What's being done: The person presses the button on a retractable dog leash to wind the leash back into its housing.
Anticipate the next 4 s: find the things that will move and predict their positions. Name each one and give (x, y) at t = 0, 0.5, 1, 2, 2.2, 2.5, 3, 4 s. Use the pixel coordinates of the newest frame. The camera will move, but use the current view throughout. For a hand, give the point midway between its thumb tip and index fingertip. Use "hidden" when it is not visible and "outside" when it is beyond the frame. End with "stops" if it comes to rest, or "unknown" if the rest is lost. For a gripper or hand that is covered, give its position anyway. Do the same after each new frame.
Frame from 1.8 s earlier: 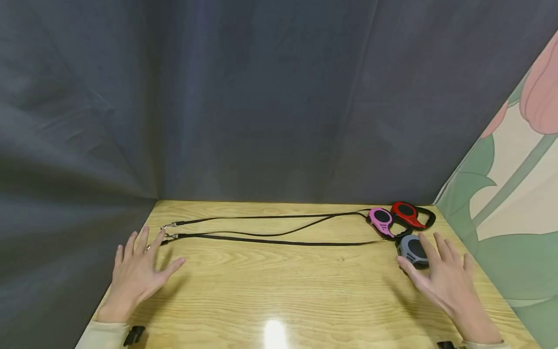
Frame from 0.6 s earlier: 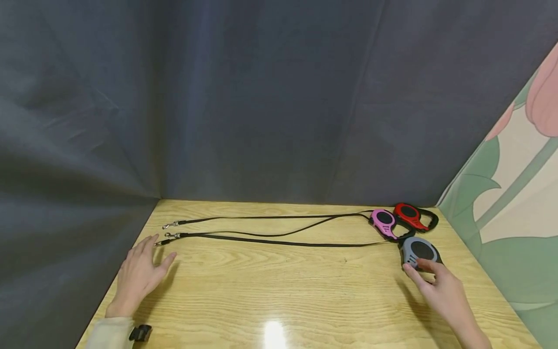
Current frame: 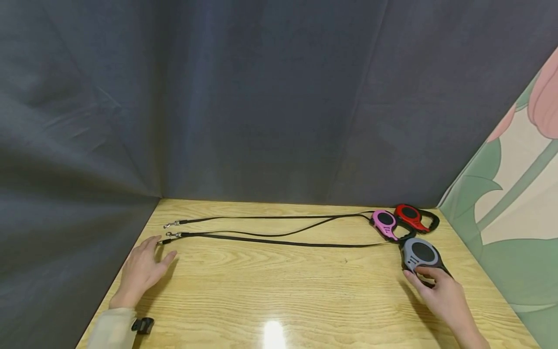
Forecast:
left hand: (174, 244) (173, 248) (170, 248) (162, 259) (161, 260) (159, 261) (155, 265) (157, 270)
right hand: (415, 271) (419, 276) (423, 282) (434, 272) (436, 269) stops

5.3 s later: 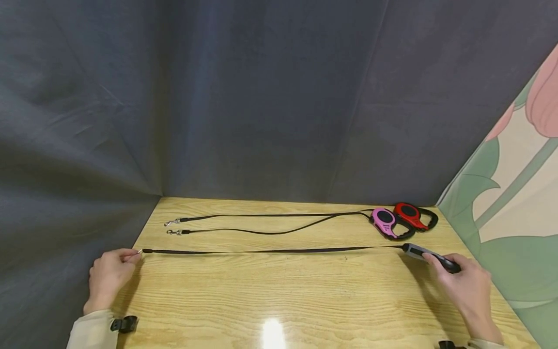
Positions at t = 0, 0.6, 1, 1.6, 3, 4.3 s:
gray retractable dog leash: (427, 256) (444, 251) (444, 252) (443, 252) (432, 257) (409, 261)
left hand: (145, 254) (147, 258) (135, 253) (129, 245) (135, 240) (147, 242)
right hand: (440, 262) (461, 258) (462, 257) (461, 258) (453, 257) (430, 256)

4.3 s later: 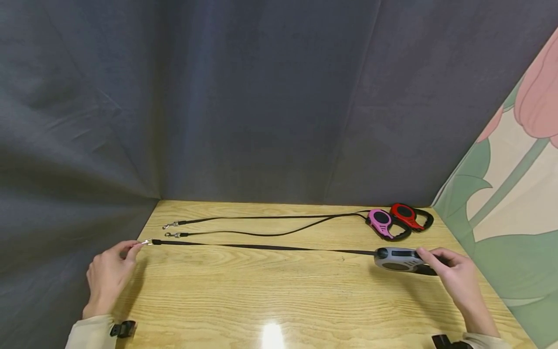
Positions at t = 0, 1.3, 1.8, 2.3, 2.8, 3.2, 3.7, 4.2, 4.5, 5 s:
gray retractable dog leash: (405, 260) (384, 259) (377, 260) (370, 261) (364, 261) (360, 263) (355, 261) (351, 261) (348, 260) (341, 261)
left hand: (145, 244) (164, 244) (171, 245) (180, 244) (184, 245) (190, 248) (196, 250) (199, 251) (200, 252) (203, 254)
right hand: (425, 255) (404, 253) (396, 254) (388, 255) (381, 255) (377, 258) (372, 257) (368, 256) (365, 256) (359, 256)

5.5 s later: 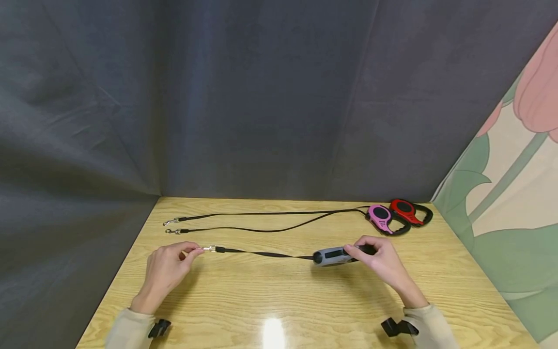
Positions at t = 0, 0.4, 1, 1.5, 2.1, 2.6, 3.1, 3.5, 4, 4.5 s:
gray retractable dog leash: (337, 256) (334, 256) (329, 256) (325, 255) (320, 256) (316, 257) (314, 257) (313, 257) stops
left hand: (209, 250) (214, 251) (217, 252) (218, 253) (220, 255) (221, 257) (223, 258) (224, 258) (226, 260) (229, 261)
right hand: (355, 252) (352, 252) (347, 252) (342, 252) (337, 252) (334, 252) (332, 253) (331, 254) (329, 254) (326, 254)

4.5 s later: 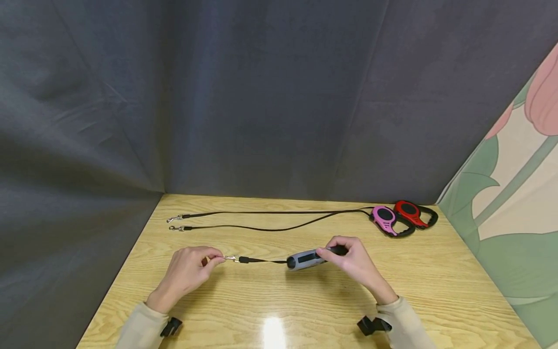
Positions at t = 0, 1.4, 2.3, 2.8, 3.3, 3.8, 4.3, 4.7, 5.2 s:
gray retractable dog leash: (311, 258) (305, 260) (304, 261) (301, 262) (298, 263) (295, 263) (294, 260) (287, 263) (283, 265)
left hand: (231, 260) (237, 266) (242, 267) (244, 269) (248, 272) (252, 275) (256, 276) (265, 263) (280, 265)
right hand: (328, 255) (323, 257) (320, 257) (318, 258) (313, 260) (310, 260) (308, 255) (306, 253) (303, 253)

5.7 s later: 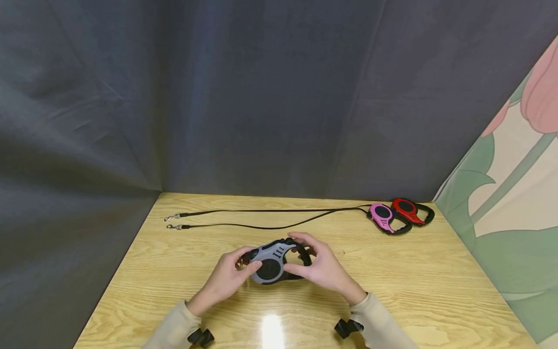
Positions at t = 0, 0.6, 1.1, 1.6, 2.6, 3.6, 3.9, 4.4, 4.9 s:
gray retractable dog leash: (275, 263) (267, 268) (267, 276) stops
left hand: (268, 256) (260, 258) (264, 278) (264, 282) (239, 258) (207, 243) (198, 238) (188, 234) (186, 233)
right hand: (292, 250) (287, 266) (288, 273) (288, 276) (329, 239) (368, 232) (375, 231) (389, 229) (395, 229)

